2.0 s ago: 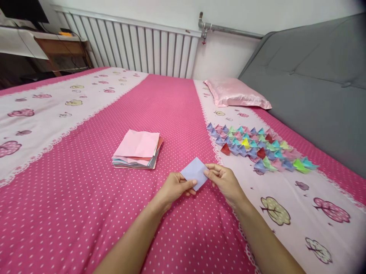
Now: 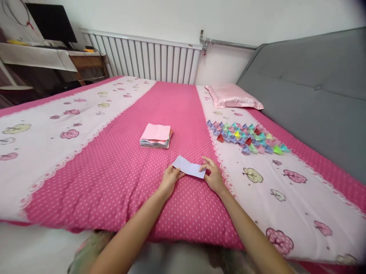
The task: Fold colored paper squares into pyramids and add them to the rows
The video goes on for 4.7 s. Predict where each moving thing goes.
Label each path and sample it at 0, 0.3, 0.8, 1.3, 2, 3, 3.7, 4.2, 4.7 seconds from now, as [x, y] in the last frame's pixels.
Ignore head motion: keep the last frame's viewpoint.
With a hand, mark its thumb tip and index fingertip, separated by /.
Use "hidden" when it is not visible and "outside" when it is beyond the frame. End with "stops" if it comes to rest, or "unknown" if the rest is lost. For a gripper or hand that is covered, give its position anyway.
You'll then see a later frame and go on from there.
lavender folded paper: [189, 167] [187, 177] [185, 175] [185, 174] [186, 174] [181, 178] [183, 187] [179, 185] [178, 185]
left hand: [181, 167]/[180, 161] [174, 192]/[173, 174] [185, 198]/[186, 182] [187, 197]/[189, 184] [186, 195]/[187, 184] [184, 187]/[183, 188] [176, 193]/[179, 189] [176, 211]/[178, 195] [178, 203]/[175, 198]
right hand: [201, 173]/[199, 172] [200, 187]/[196, 185] [197, 182]/[197, 182] [196, 178]/[198, 175] [207, 179]/[205, 176] [189, 187]/[187, 182] [196, 193]/[188, 186] [190, 191]/[189, 190] [186, 185]/[191, 187]

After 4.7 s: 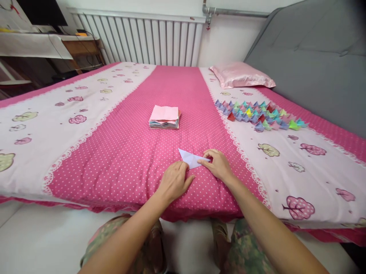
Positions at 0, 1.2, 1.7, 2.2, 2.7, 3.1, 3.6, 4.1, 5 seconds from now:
lavender folded paper: [192, 159] [194, 159] [187, 159] [187, 160] [188, 159] [192, 158] [193, 159] [195, 162] [190, 169]
left hand: [193, 175]/[190, 171] [195, 176]/[193, 167] [192, 176]/[192, 163] [192, 177]/[183, 152] [189, 167]/[184, 157] [187, 167]/[187, 163] [191, 164]/[191, 163] [194, 165]/[190, 166] [185, 168]/[189, 167]
right hand: [199, 159]/[204, 161] [214, 155]/[205, 149] [187, 172]/[185, 155] [187, 174]/[182, 159] [192, 163]/[185, 151] [199, 153]/[195, 149] [199, 156]/[194, 158] [198, 163]/[195, 164] [196, 169]/[200, 153]

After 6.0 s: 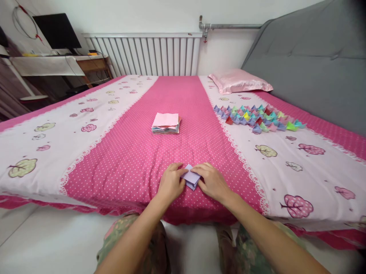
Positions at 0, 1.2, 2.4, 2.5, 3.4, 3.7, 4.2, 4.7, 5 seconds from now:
lavender folded paper: [191, 177] [191, 177] [192, 177] [192, 177] [192, 176] [192, 177] [192, 177] [194, 163] [190, 167]
left hand: [182, 177]/[188, 170] [184, 188]/[189, 173] [185, 177]/[189, 176] [184, 176]/[186, 177] [186, 175]/[184, 173] [182, 176]/[184, 173] [174, 178]/[184, 172] [183, 182]/[188, 166] [188, 172]/[189, 172]
right hand: [197, 177]/[190, 171] [195, 203]/[187, 188] [200, 183]/[191, 172] [198, 180]/[192, 171] [193, 175]/[191, 166] [202, 175]/[193, 164] [210, 177]/[192, 168] [200, 166]/[196, 163] [195, 169]/[195, 167]

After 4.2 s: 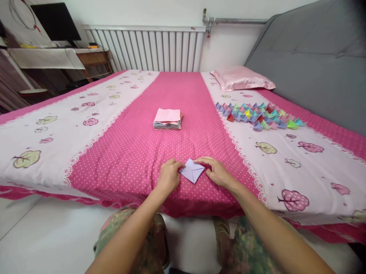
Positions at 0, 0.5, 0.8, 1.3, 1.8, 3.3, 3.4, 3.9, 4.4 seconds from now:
lavender folded paper: [192, 170] [195, 158] [191, 160] [191, 164] [191, 165] [192, 164] [191, 164] [189, 165] [189, 165]
left hand: [175, 172]/[185, 166] [184, 175]/[189, 160] [189, 166]/[190, 166] [190, 169]/[190, 168] [189, 169]/[190, 168] [191, 166]/[191, 172] [192, 168]/[191, 172] [189, 171]/[191, 169] [193, 169]/[191, 166]
right hand: [210, 172]/[193, 162] [201, 160]/[197, 158] [196, 163]/[196, 161] [196, 167]/[195, 153] [198, 167]/[196, 164] [201, 162]/[198, 156] [200, 163]/[197, 157] [196, 168]/[193, 162] [197, 167]/[193, 165]

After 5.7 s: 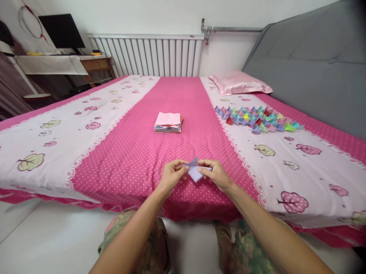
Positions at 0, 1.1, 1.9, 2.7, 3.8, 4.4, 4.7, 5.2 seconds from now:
left hand: [192, 167]/[190, 165] [193, 173]/[195, 171] [193, 169]/[193, 168] [191, 165]/[191, 168] [196, 175]/[197, 171] [188, 171]/[194, 165] [189, 170]/[194, 158] [193, 175]/[194, 158]
right hand: [197, 169]/[193, 165] [195, 172]/[198, 171] [194, 171]/[193, 170] [195, 169]/[198, 166] [194, 169]/[195, 167] [190, 171]/[194, 162] stops

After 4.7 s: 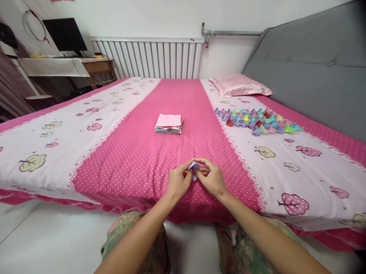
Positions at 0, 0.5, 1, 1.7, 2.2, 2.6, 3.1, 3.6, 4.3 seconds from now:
left hand: [190, 171]/[194, 160] [194, 176]/[195, 160] [192, 169]/[194, 156] [191, 172]/[193, 165] [195, 179]/[192, 165] [195, 180]/[192, 165] [192, 179]/[192, 171] [190, 176]/[191, 172] [188, 170]/[186, 172]
right hand: [194, 169]/[194, 161] [197, 169]/[195, 162] [199, 168]/[192, 160] [196, 171]/[193, 165] [198, 178]/[194, 165] [198, 179]/[194, 165] [198, 179]/[194, 172] [200, 177]/[192, 172] [196, 168]/[194, 164]

